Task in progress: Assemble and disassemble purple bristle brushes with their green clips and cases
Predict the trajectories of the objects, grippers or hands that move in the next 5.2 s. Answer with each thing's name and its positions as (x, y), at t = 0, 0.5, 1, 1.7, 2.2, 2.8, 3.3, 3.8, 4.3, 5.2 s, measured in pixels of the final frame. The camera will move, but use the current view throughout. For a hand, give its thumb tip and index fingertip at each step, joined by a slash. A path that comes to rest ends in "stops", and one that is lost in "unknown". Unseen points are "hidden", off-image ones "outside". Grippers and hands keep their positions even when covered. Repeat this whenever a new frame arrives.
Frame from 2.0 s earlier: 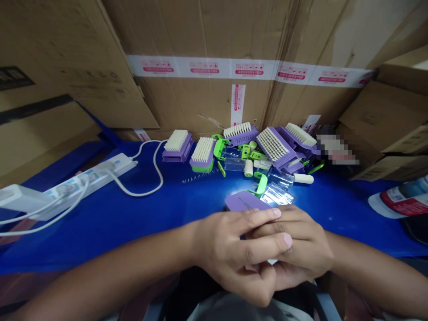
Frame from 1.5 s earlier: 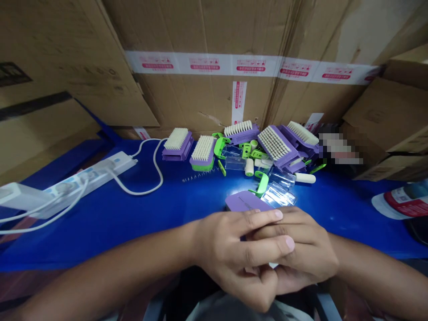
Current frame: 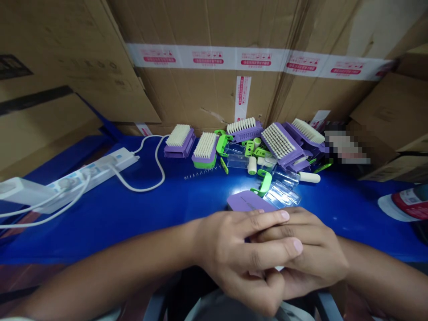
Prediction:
left hand: (274, 275)/(272, 281) (276, 277)/(273, 280) (274, 273)/(269, 281) (278, 281)/(273, 284) (280, 278)/(271, 285) (278, 283)/(274, 285) (283, 282)/(274, 285) (280, 279)/(273, 285) (284, 287)/(272, 288) (282, 290)/(278, 296)
right hand: (268, 287)/(260, 262) (263, 285)/(259, 262) (266, 284)/(258, 265) (270, 288)/(260, 266) (270, 291)/(259, 268) (262, 285)/(261, 269) (271, 291)/(262, 267) (271, 289)/(261, 269) (270, 288)/(265, 273) (270, 292)/(259, 272)

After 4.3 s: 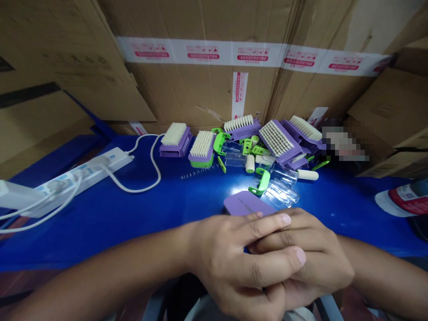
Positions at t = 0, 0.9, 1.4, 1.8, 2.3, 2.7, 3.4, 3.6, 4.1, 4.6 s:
purple brush with white bristles: (249, 206) (248, 207) (249, 206) (253, 226) (252, 209) (247, 217) (249, 235) (250, 225) (245, 210) (237, 174)
small white roller with green end: hidden hidden (284, 269) (289, 237) (277, 199) (266, 202) (278, 230) (275, 214) (269, 185) (259, 167)
left hand: (284, 289)/(272, 290) (281, 292)/(277, 299) (269, 273)/(273, 285) (265, 248)/(283, 252) (272, 215)/(259, 161) (272, 244)/(260, 218) (274, 268)/(252, 230) (275, 256)/(254, 225) (241, 243)/(250, 216) (246, 193)/(238, 158)
right hand: (270, 292)/(265, 275) (270, 297)/(258, 276) (264, 275)/(260, 270) (265, 249)/(272, 244) (255, 214)/(261, 198) (245, 217)/(248, 205) (256, 245)/(260, 237) (252, 230)/(254, 215) (260, 194)/(248, 177) (264, 187)/(251, 166)

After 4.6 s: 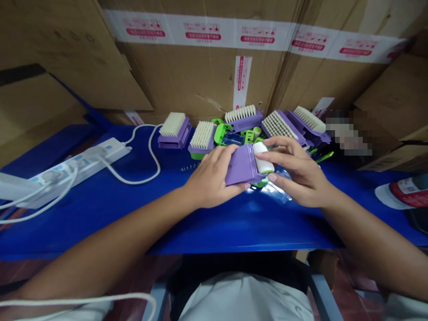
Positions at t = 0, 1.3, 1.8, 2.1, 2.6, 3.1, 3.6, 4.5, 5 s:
purple brush with white bristles: (239, 166) (239, 172) (240, 173) (239, 174) (240, 174) (240, 175) (240, 175) (240, 172) (231, 149)
small white roller with green end: (263, 158) (264, 172) (264, 172) (264, 173) (265, 173) (266, 173) (266, 173) (271, 161) hidden
left hand: (247, 185)/(240, 149) (237, 179)/(244, 157) (234, 180)/(243, 157) (235, 180)/(244, 157) (235, 180)/(244, 158) (236, 180)/(244, 158) (236, 181)/(244, 158) (239, 176)/(243, 153) (245, 184)/(221, 133)
right hand: (267, 179)/(254, 157) (257, 179)/(256, 156) (256, 177)/(255, 157) (257, 177)/(255, 158) (258, 176)/(255, 157) (258, 174)/(254, 158) (259, 174)/(256, 158) (264, 167)/(263, 149) (258, 172)/(252, 161)

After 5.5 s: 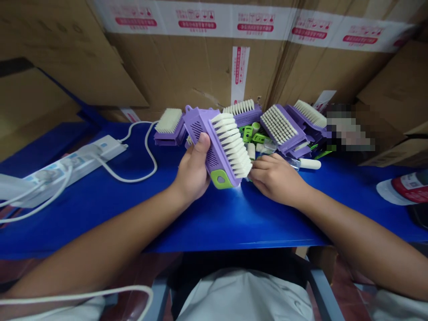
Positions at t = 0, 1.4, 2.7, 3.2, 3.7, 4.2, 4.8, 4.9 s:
purple brush with white bristles: (217, 147) (236, 206) (228, 162) (223, 154) (220, 151) (220, 150) (218, 144) (217, 144)
left hand: (206, 129)/(219, 129) (254, 187)/(258, 181) (241, 194)/(248, 177) (230, 193)/(239, 158) (222, 188)/(226, 154) (227, 181)/(225, 153) (227, 172)/(223, 146) (226, 173)/(221, 146)
right hand: (250, 176)/(245, 178) (257, 183)/(240, 166) (261, 158)/(246, 158) (262, 165)/(251, 161) (266, 164)/(254, 158) (268, 159)/(262, 157) (269, 157)/(264, 152) (269, 157)/(264, 153)

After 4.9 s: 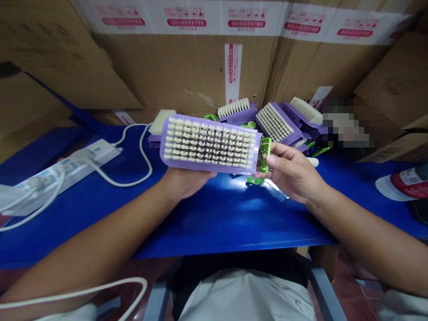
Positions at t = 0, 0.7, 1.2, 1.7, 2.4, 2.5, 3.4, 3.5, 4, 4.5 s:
purple brush with white bristles: (210, 145) (203, 141) (199, 137) (196, 135) (191, 131) (190, 131) (186, 127) (186, 127) (184, 125) (182, 125)
green slotted plastic plate: (265, 155) (265, 155) (266, 154) (268, 152) (270, 151) (270, 151) (277, 146) (277, 146) (279, 143) (281, 142)
left hand: (220, 175)/(214, 147) (210, 171)/(205, 133) (204, 171)/(201, 139) (201, 167)/(198, 133) (197, 165)/(192, 115) (197, 164)/(193, 116) (195, 162)/(188, 110) (195, 162)/(188, 110) (193, 160)/(186, 112) (194, 160)/(185, 106)
right hand: (263, 157)/(259, 153) (265, 158)/(260, 154) (264, 158)/(259, 152) (267, 155)/(261, 149) (270, 153)/(265, 148) (270, 153)/(265, 148) (276, 147)/(271, 144) (276, 146)/(271, 143) (278, 144)/(273, 141) (280, 142)/(277, 140)

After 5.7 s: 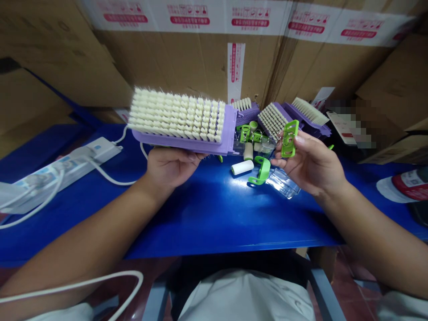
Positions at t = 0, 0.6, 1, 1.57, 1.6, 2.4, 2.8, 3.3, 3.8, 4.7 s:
purple brush with white bristles: (181, 120) (179, 120) (178, 119) (176, 118) (176, 118) (169, 115) (167, 112) (172, 116) (199, 133) (228, 189)
green slotted plastic plate: (290, 139) (291, 138) (293, 137) (296, 135) (296, 135) (303, 132) (306, 130) (283, 143) hidden hidden
left hand: (194, 158)/(187, 110) (194, 156)/(192, 115) (192, 154)/(191, 112) (191, 154)/(189, 121) (191, 154)/(189, 122) (188, 149)/(178, 127) (187, 147)/(176, 102) (184, 148)/(182, 120) (190, 158)/(197, 129) (233, 182)/(240, 177)
right hand: (288, 139)/(283, 138) (293, 137)/(283, 134) (293, 137)/(285, 134) (297, 135)/(289, 134) (296, 135)/(289, 134) (304, 131)/(294, 129) (305, 127)/(296, 127) (272, 153)/(283, 140) (254, 158)/(244, 155) (241, 161)/(236, 158)

